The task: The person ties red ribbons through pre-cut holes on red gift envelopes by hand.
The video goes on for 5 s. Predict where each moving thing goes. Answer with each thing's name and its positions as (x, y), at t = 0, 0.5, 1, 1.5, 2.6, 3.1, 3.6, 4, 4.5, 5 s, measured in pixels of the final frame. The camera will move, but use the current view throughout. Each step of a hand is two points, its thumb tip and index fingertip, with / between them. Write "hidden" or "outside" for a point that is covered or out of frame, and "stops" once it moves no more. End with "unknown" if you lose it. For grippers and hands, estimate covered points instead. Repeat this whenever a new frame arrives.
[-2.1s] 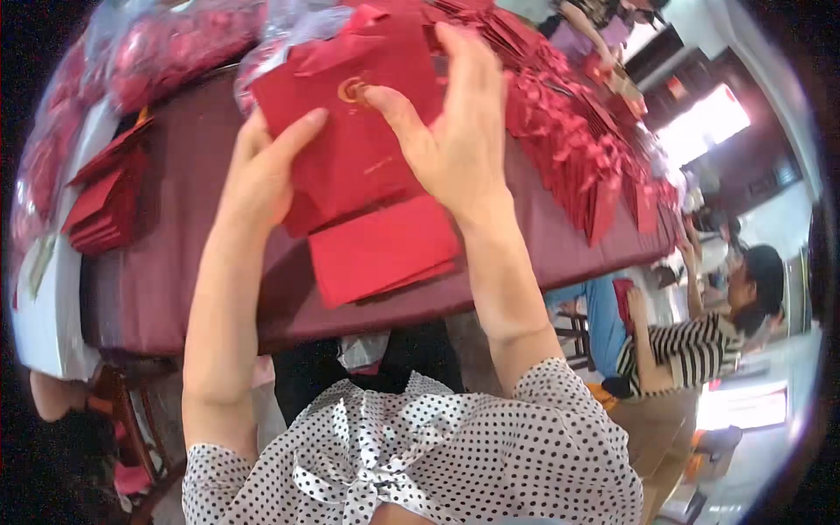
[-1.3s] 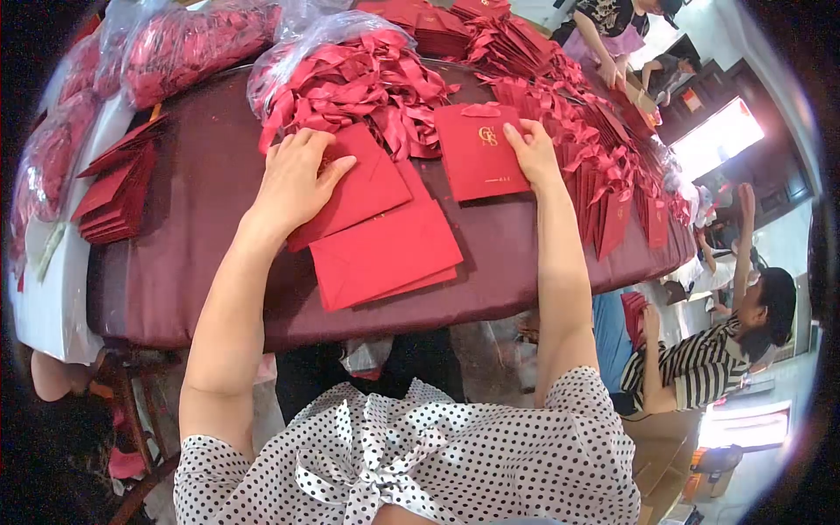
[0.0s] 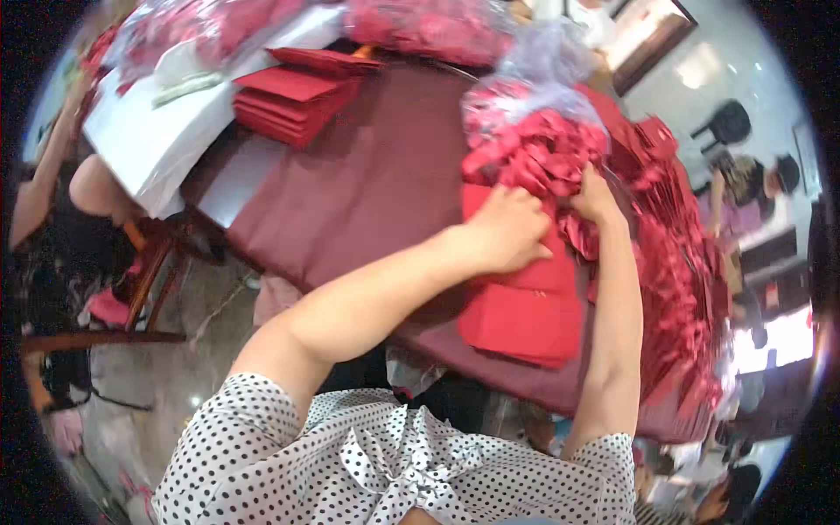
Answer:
red gift bag with gold logo: (518, 249) (518, 249) (518, 249) (518, 249) (518, 249) (513, 231) (505, 252) (496, 230) (509, 225) (517, 277)
red satin ribbon: hidden hidden hidden (618, 195) (619, 278) (573, 242) hidden hidden hidden (583, 265)
left hand: (543, 253)/(531, 230) (531, 239)/(519, 214) (532, 247)/(526, 218) (528, 244)/(534, 214) (529, 239)/(532, 216) (526, 230)/(522, 214) (525, 180)/(520, 179) (516, 177)/(509, 165) (517, 146)/(518, 143) (537, 222)/(532, 214)
right hand: (559, 198)/(581, 164) (550, 142)/(560, 135) (560, 199)/(562, 181) (677, 200)/(664, 200) (681, 250)/(664, 250) (584, 227)/(565, 228) (545, 257)/(547, 253) (550, 270)/(555, 266) (567, 254)/(568, 249) (573, 248)/(572, 243)

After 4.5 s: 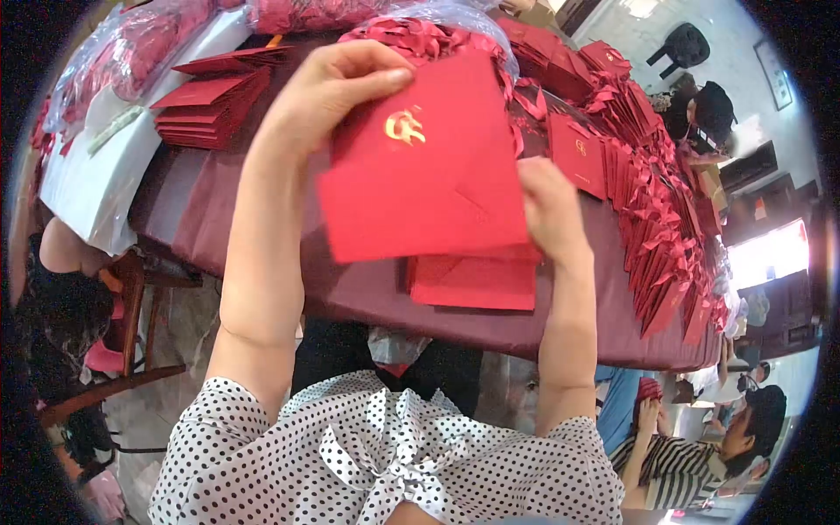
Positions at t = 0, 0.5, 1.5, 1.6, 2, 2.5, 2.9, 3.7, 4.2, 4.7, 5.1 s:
red gift bag with gold logo: (427, 164) (458, 220) (462, 230) (467, 229) (450, 251) (455, 237) (467, 223) (482, 208) (487, 213) (493, 227) (484, 227)
red satin ribbon: hidden (530, 192) hidden hidden hidden (456, 145) (495, 151) (597, 199) (517, 187) (517, 214) (502, 193)
left hand: (407, 77)/(410, 74) (466, 157)/(460, 150) (474, 172)/(469, 161) (482, 181)/(478, 173) (465, 191)/(478, 177) (398, 112)/(391, 111) (459, 177)/(442, 158) (482, 148)/(459, 142) (476, 130)/(478, 146) (490, 141)/(492, 158) (489, 160)/(482, 156)
right hand: (511, 185)/(509, 178) (513, 176)/(512, 170) (496, 176)/(505, 173) (506, 179)/(511, 166) (485, 196)/(493, 180) (499, 191)/(511, 177) (514, 186)/(525, 169) (680, 192)/(670, 182) (518, 141)/(508, 131) (507, 175)/(503, 167) (492, 182)/(499, 177)

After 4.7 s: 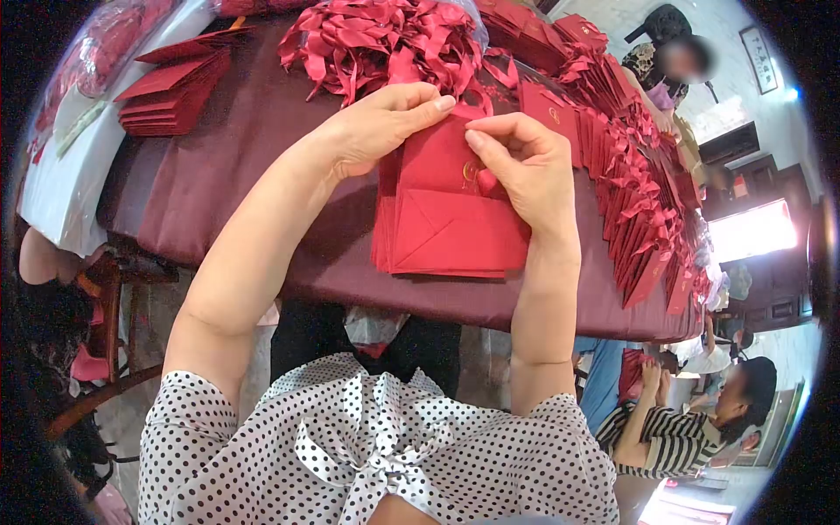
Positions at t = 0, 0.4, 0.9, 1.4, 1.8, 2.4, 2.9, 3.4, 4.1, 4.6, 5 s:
red gift bag with gold logo: (462, 194) (452, 195) (454, 211) (471, 227) (527, 227) (588, 203) (435, 197) (424, 222) (431, 196) stops
red satin ribbon: (486, 177) (468, 156) (465, 167) (461, 183) (494, 141) (616, 97) hidden hidden hidden hidden hidden
red satin ribbon: hidden hidden hidden hidden hidden hidden hidden hidden (563, 100) (508, 158) hidden
left hand: (454, 102)/(457, 120) (455, 122)/(446, 119) (433, 152)/(426, 154) (426, 165)/(415, 156) (476, 131)/(469, 138) (402, 37)/(476, 16) (456, 138)/(453, 112) (431, 171)/(412, 152) (438, 129)/(441, 131) (443, 132)/(439, 131) (441, 136)/(436, 129)
right hand: (473, 136)/(469, 129) (457, 143)/(464, 139) (442, 171)/(457, 154) (455, 234)/(503, 204) (507, 266)/(565, 207) (674, 191)/(667, 178) (515, 124)/(492, 120) (482, 107)/(477, 98) (575, 84)/(570, 78) (471, 141)/(477, 135) (463, 138)/(472, 141)

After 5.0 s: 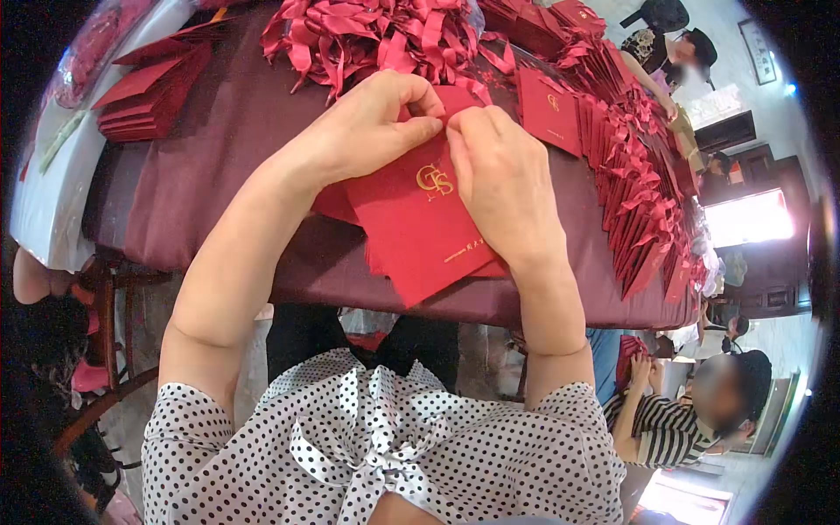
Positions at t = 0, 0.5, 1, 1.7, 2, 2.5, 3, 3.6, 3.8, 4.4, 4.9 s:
red gift bag with gold logo: (430, 197) (423, 237) (434, 255) (463, 238) (465, 233) (466, 219) (487, 217) (469, 180) (469, 185) stops
red satin ribbon: hidden hidden hidden hidden hidden (461, 109) (478, 112) (551, 143) (572, 144) (574, 126) (574, 133)
left hand: (437, 130)/(431, 122) (429, 156)/(441, 146) (435, 174)/(435, 147) (449, 147)/(441, 124) (446, 153)/(460, 141) (408, 82)/(418, 75) (457, 175)/(440, 143) (438, 111)/(429, 106) (442, 114)/(431, 107) stops
right hand: (462, 133)/(471, 136) (457, 155)/(466, 146) (458, 167)/(468, 152) (484, 151)/(499, 138) (476, 151)/(492, 139) (487, 155)/(515, 133) (504, 132)/(519, 126) (598, 162)/(589, 152) (644, 189)/(646, 160) (658, 146)/(652, 139) (663, 147)/(666, 143)

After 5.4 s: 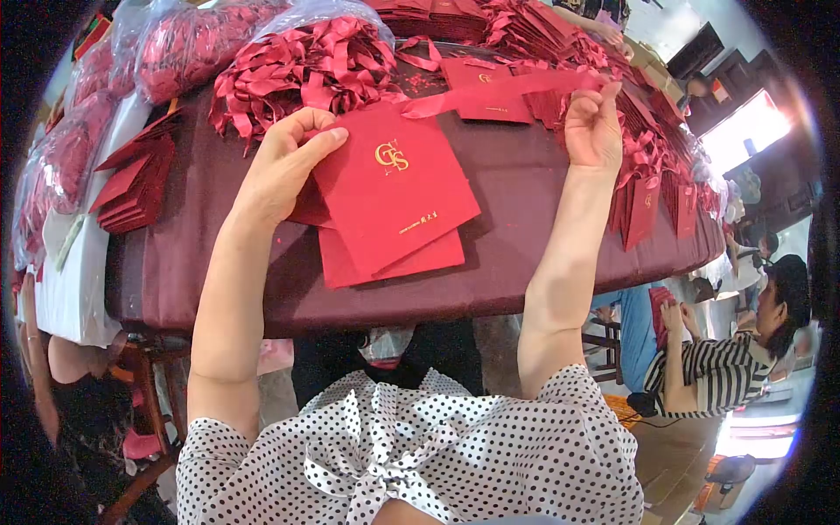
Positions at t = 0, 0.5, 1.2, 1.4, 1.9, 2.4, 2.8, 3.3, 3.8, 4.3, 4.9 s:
red gift bag with gold logo: (396, 184) (378, 196) (378, 201) (382, 200) (380, 201) (412, 214) (411, 212) (381, 214) (388, 189) (524, 100) (464, 87)
red gift bag with gold logo: (407, 144) (407, 144) (407, 144) (407, 144) (407, 144) (407, 144) (407, 144) (407, 144) (407, 144) (407, 144) (407, 162)
red satin ribbon: (499, 91) (364, 116) (381, 129) (379, 121) (375, 129) (366, 140) (358, 150) (347, 165) (356, 142) hidden hidden
left hand: (342, 132)/(339, 131) (346, 133)/(349, 133) (350, 134)/(349, 139) (353, 133)/(352, 134) (350, 139)/(356, 131) (347, 140)/(352, 139) (328, 185)/(330, 175) (312, 175)/(298, 171) (297, 127)/(291, 126) (288, 119)/(279, 122) (314, 152)/(292, 154)
right hand: (616, 85)/(602, 71) (370, 141)/(356, 124) (377, 139)/(380, 133) (381, 144)/(385, 133) (377, 150)/(379, 143) (367, 154)/(375, 128) (351, 196)/(355, 172) (390, 208)/(398, 185) (408, 204)/(421, 174) (525, 35)/(530, 34) (393, 132)/(425, 128)

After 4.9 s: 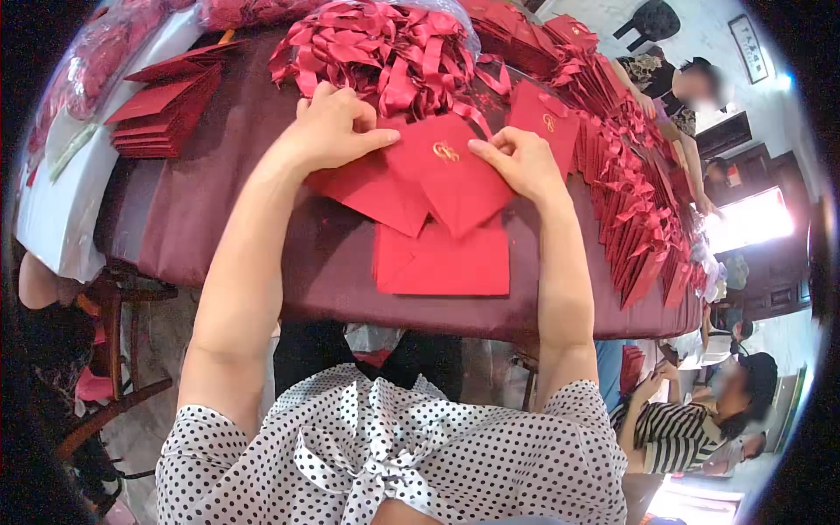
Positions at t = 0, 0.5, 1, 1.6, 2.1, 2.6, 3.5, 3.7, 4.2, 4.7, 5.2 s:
red gift bag with gold logo: (449, 173) (445, 211) (427, 207) (397, 229) (424, 236) (425, 236) (426, 232) (411, 238) (406, 247) (396, 263) (397, 278)
red satin ribbon: hidden (473, 119) (509, 137) (505, 156) (486, 164) (486, 178) (450, 157) hidden hidden hidden hidden
left hand: (394, 142)/(363, 134) (419, 186)/(401, 156) (413, 173)/(416, 155) (423, 164)/(411, 164) (440, 171)/(433, 169) (440, 165)/(428, 170) (437, 163)/(429, 165) (429, 162)/(423, 158) (445, 194)/(447, 187) (447, 201)/(434, 189) (426, 213)/(433, 195)
right hand: (471, 149)/(494, 153) (484, 138)/(496, 128) (538, 133)/(533, 142) (535, 220)/(536, 208) (492, 167)/(487, 154) (464, 174)/(467, 167) (459, 173)/(463, 167) (450, 188)/(450, 175) (476, 194)/(482, 183) (461, 199)/(479, 183) (450, 206)/(472, 194)

